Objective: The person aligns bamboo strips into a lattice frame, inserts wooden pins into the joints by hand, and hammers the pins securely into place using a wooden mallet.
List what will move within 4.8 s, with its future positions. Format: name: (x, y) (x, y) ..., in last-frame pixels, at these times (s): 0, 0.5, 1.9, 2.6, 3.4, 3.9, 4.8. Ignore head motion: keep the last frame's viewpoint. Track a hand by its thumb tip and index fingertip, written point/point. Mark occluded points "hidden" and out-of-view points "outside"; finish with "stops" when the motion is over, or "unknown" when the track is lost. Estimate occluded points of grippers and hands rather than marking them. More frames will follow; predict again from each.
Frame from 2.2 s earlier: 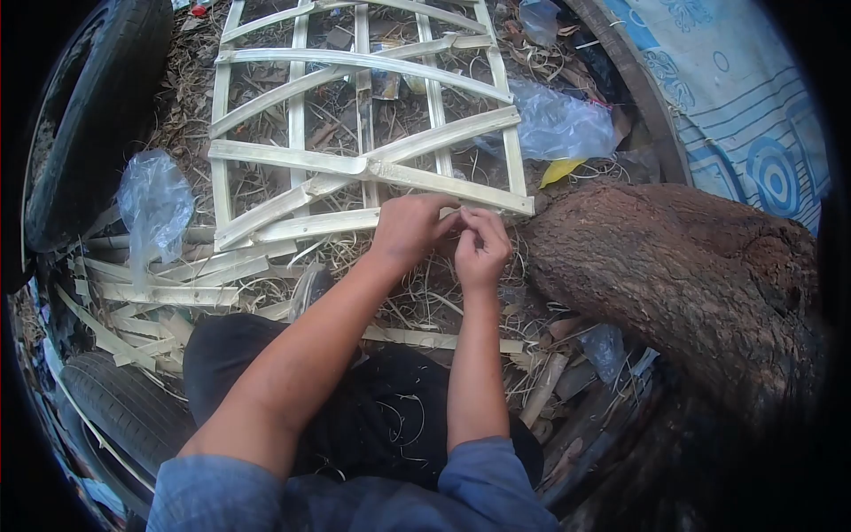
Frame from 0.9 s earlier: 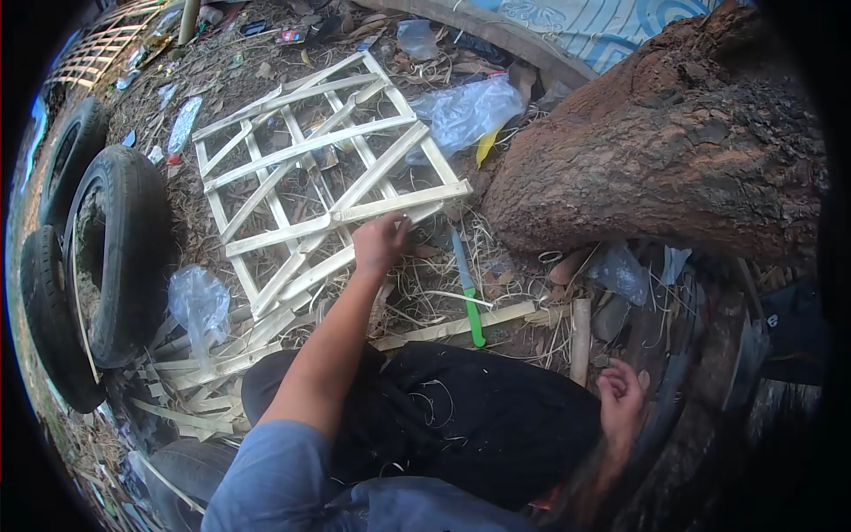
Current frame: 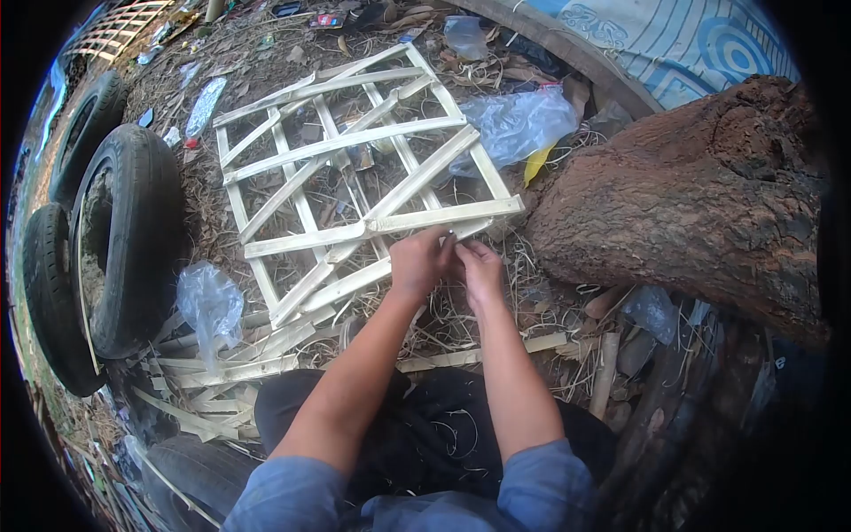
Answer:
right hand: (458, 245)/(456, 243) (464, 243)/(462, 242) (460, 233)/(470, 257) (466, 244)/(464, 241) (458, 233)/(460, 246) (458, 226)/(460, 245) (580, 440)/(592, 435)

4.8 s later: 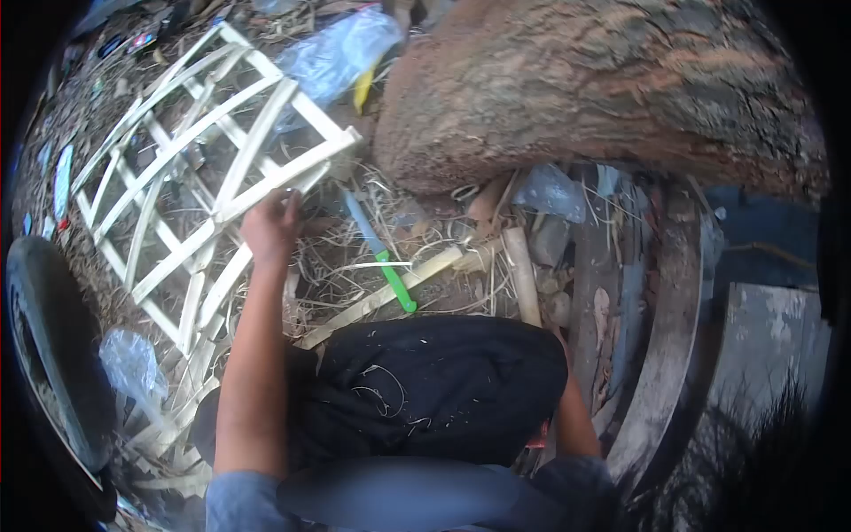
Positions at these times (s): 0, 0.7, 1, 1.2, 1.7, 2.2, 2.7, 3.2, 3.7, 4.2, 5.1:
wooden stick mallet: (524, 282) (530, 303) (452, 231) (399, 204) (398, 196) (394, 195) (392, 195) (392, 202) (390, 212) (391, 202) (406, 163)
right hand: (528, 345)/(539, 336) (574, 358)/(583, 330) (508, 308)/(510, 269) (457, 276)/(455, 238) (454, 271)/(448, 234) (448, 281)/(445, 230) (448, 284)/(439, 230) (443, 292)/(435, 232) (442, 300)/(433, 239) (437, 299)/(426, 232) (430, 285)/(430, 215)

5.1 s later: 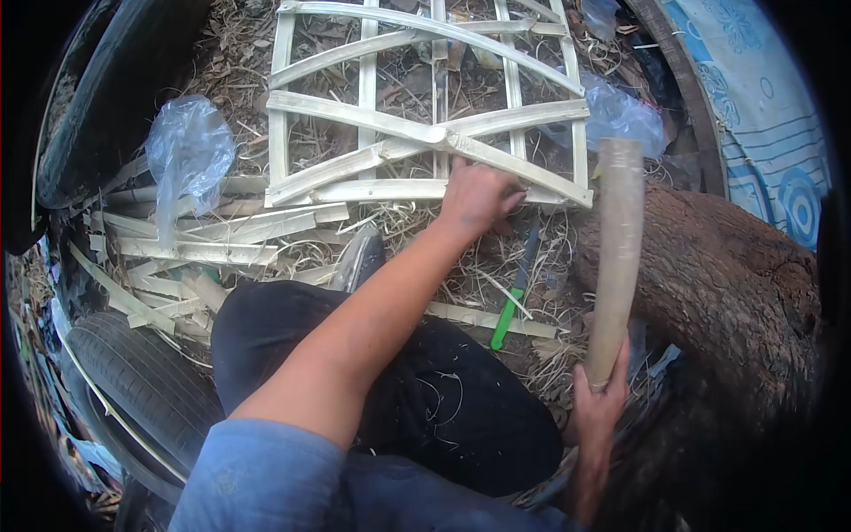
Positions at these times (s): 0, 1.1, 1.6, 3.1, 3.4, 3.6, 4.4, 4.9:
wooden stick mallet: (618, 266) (585, 285) (575, 275) (563, 280) (586, 271) (571, 278) (601, 265) (625, 262)
left hand: (516, 197)/(513, 193) (510, 212)/(507, 194) (513, 219)/(498, 179) (515, 208)/(490, 187) stops
right hand: (580, 366)/(624, 327) (566, 384)/(608, 340) (569, 371)/(603, 332) (569, 373)/(598, 328) (577, 374)/(612, 331) (568, 374)/(599, 330) (569, 372)/(604, 329) (582, 367)/(625, 332)

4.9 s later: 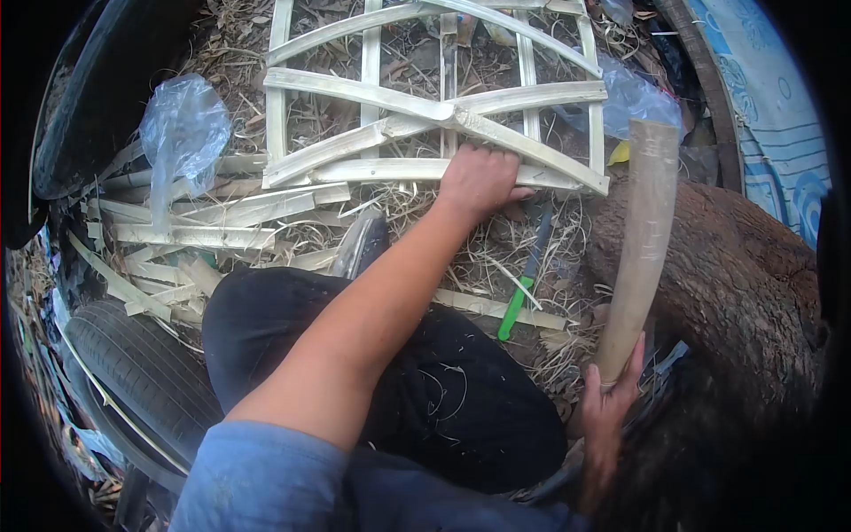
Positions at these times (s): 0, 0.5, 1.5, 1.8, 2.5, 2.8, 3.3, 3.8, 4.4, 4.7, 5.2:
wooden stick mallet: (644, 255) (621, 253) (575, 256) (675, 255) (593, 255) (621, 255) (639, 265) (638, 254) (582, 261) (617, 258) (628, 300)
right hand: (594, 365)/(640, 330) (581, 355)/(622, 323) (559, 355)/(590, 314) (600, 360)/(639, 325) (579, 350)/(607, 312) (583, 351)/(618, 318) (589, 356)/(624, 324) (580, 353)/(610, 318) (568, 359)/(596, 320) (577, 361)/(606, 325) (602, 382)/(631, 357)

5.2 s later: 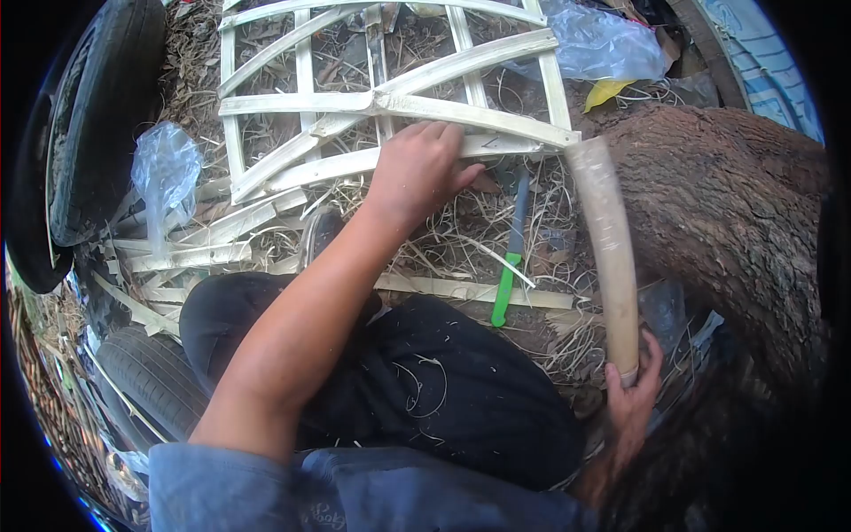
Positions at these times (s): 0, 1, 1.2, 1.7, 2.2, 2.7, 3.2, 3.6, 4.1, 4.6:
wooden stick mallet: (612, 258) (450, 272) (450, 272) (450, 272) (450, 272) (450, 272) (450, 272) (450, 272) (450, 272) (527, 309)
left hand: (479, 171)/(453, 141) (480, 165)/(442, 151) stops
right hand: (612, 366)/(646, 332) (494, 142)/(505, 145) (491, 141)/(500, 145) (483, 139)/(487, 137) (478, 145)/(482, 137) (477, 154)/(492, 140) (479, 134)/(489, 139) (480, 135)/(489, 146) (491, 145)/(504, 147) (539, 374)/(561, 346)

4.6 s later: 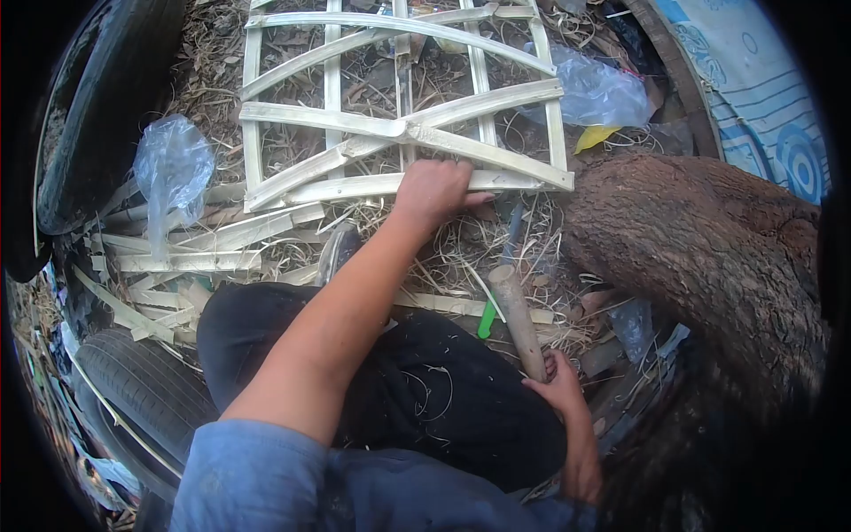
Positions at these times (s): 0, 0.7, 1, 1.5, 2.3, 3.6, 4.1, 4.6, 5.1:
wooden stick mallet: (519, 323) (557, 304) (573, 258) (547, 252) (566, 241) (556, 242) (582, 234) (581, 233) (598, 229)
right hand: (526, 380)/(544, 356) (553, 368)/(571, 347) (574, 335)/(596, 307) (570, 331)/(590, 301) (571, 338)/(595, 302) (562, 343)/(591, 301) (568, 350)/(604, 308) (569, 341)/(606, 297) (577, 337)/(615, 296)

